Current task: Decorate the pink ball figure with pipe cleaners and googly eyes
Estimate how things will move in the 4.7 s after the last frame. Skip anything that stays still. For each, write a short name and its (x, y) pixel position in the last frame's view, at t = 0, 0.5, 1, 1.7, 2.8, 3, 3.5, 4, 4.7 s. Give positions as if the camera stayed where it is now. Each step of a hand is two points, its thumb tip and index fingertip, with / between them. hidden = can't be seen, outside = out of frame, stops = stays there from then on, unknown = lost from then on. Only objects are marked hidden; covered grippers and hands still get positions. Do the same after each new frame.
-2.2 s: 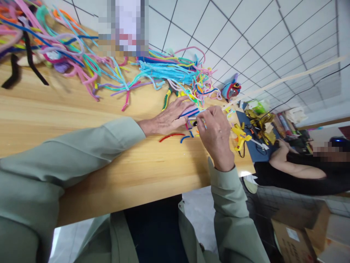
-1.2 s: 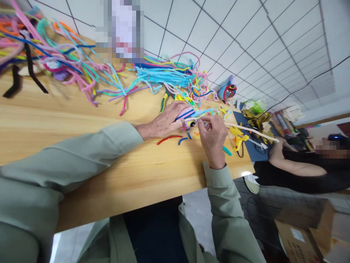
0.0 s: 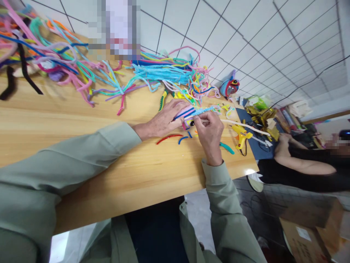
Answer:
long pale pink pipe cleaner: (232, 122) (233, 121) (232, 120) (234, 121) (231, 127) (232, 127) (219, 115) (224, 117) (224, 117)
left hand: (184, 121)/(193, 108) (185, 120)/(193, 107) (185, 119)/(193, 105) (193, 116)/(191, 110) (186, 113)/(189, 107) (186, 114)/(191, 107) (182, 111)/(185, 103) stops
right hand: (197, 116)/(196, 121) (197, 116)/(197, 120) (197, 115)/(197, 120) (194, 116)/(194, 121) (195, 117)/(191, 119) (196, 117)/(192, 119) (209, 122)/(207, 118) (240, 146)/(246, 144) (234, 142)/(233, 140)

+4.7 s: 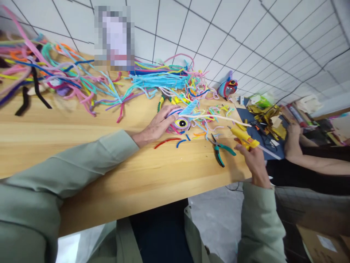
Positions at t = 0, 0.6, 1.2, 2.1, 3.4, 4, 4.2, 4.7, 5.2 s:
yellow hot glue gun: (244, 137) (209, 133) (208, 130) (209, 130) (210, 130) (225, 136) (251, 142) (250, 142) (246, 142)
right hand: (234, 143)/(234, 140) (204, 138)/(203, 135) (204, 136)/(205, 135) (204, 136)/(205, 135) (205, 135)/(207, 137) (216, 142)/(217, 139) (237, 148)/(237, 145) (245, 142)/(243, 146) (205, 137)/(202, 126)

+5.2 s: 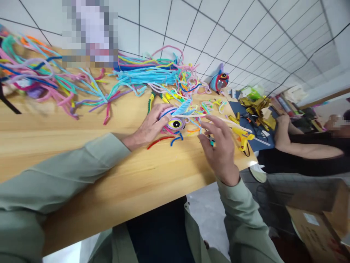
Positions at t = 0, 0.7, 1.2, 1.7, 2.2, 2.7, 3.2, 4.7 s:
long pale pink pipe cleaner: (211, 117) (203, 104) (205, 114) (206, 122) stops
left hand: (172, 115)/(174, 107) (173, 116)/(177, 109) (173, 116)/(177, 109) (167, 113)/(177, 111) (169, 115)/(179, 111) (171, 118)/(180, 112) (171, 119)/(180, 112) (178, 126)/(181, 111)
right hand: (199, 134)/(196, 123) (186, 123)/(175, 118) (185, 123)/(174, 118) (184, 125)/(173, 118) (184, 126)/(175, 118) (185, 125)/(176, 117) (185, 124)/(179, 119) (182, 129)/(174, 119)

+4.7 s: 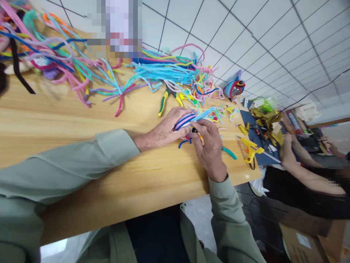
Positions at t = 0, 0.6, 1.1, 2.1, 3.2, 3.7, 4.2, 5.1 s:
pink ball figure with blue ears: (188, 126) (187, 126) (188, 127) (188, 133) stops
long pale pink pipe cleaner: (220, 129) (221, 129) (224, 129) (231, 127) (233, 127) stops
left hand: (191, 130)/(195, 114) (191, 130)/(197, 115) (188, 123)/(193, 114) (191, 129)/(196, 121) (190, 129)/(197, 121) (188, 127)/(197, 120) (187, 126)/(197, 120) (194, 129)/(196, 125)
right hand: (194, 133)/(188, 122) (192, 132)/(185, 123) (200, 132)/(201, 118) (197, 127)/(200, 136) stops

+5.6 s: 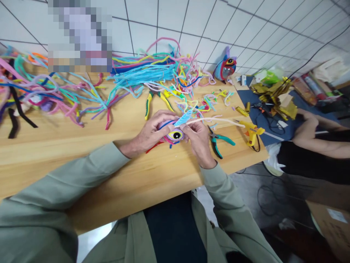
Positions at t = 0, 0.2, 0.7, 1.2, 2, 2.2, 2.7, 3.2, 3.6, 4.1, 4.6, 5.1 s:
pink ball figure with blue ears: (173, 131) (171, 132) (171, 131) (171, 132) (172, 131) (171, 131) (171, 130) (171, 129) (168, 122) (170, 120) (163, 109) (163, 109)
long pale pink pipe cleaner: (211, 119) (207, 115) (207, 117) (207, 109) (200, 125) (200, 125) (198, 124) (202, 127) stops
left hand: (174, 128)/(178, 121) (174, 127)/(177, 120) (173, 126)/(176, 120) (173, 127)/(177, 121) (173, 127)/(178, 121) (173, 127)/(177, 120) (171, 126)/(176, 119) (171, 126)/(174, 118) (167, 117)/(169, 111) (174, 138)/(168, 125) (200, 214)/(200, 206) (204, 232)/(206, 224)
right hand: (178, 123)/(184, 128) (180, 122)/(185, 127) (177, 137)/(173, 126) (175, 136)/(171, 127) (176, 137)/(172, 126) (177, 137)/(173, 127) (176, 137)/(174, 125) (198, 135)/(197, 132) (201, 149)/(202, 148) (221, 184)/(207, 171) (227, 246)/(207, 214) (236, 260)/(211, 230)

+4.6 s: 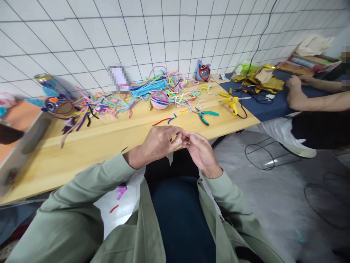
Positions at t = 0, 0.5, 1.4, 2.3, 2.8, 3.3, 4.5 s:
pink ball figure with blue ears: (160, 100) (160, 100) (160, 100) (158, 110) (157, 114) stops
long pale pink pipe cleaner: (175, 93) (175, 93) (175, 93) (175, 93) (175, 93) (167, 85) (155, 106)
left hand: (178, 134)/(180, 135) (179, 139)/(184, 141) (155, 106)/(151, 114) (160, 116)/(156, 105) (153, 108)/(152, 108) (154, 108)/(154, 108) (153, 111)/(153, 110)
right hand: (189, 135)/(182, 133) (194, 140)/(184, 138) (185, 107)/(184, 111) (164, 107)/(166, 108) (163, 114)/(166, 111) (159, 108)/(155, 106) (159, 108)/(157, 112)

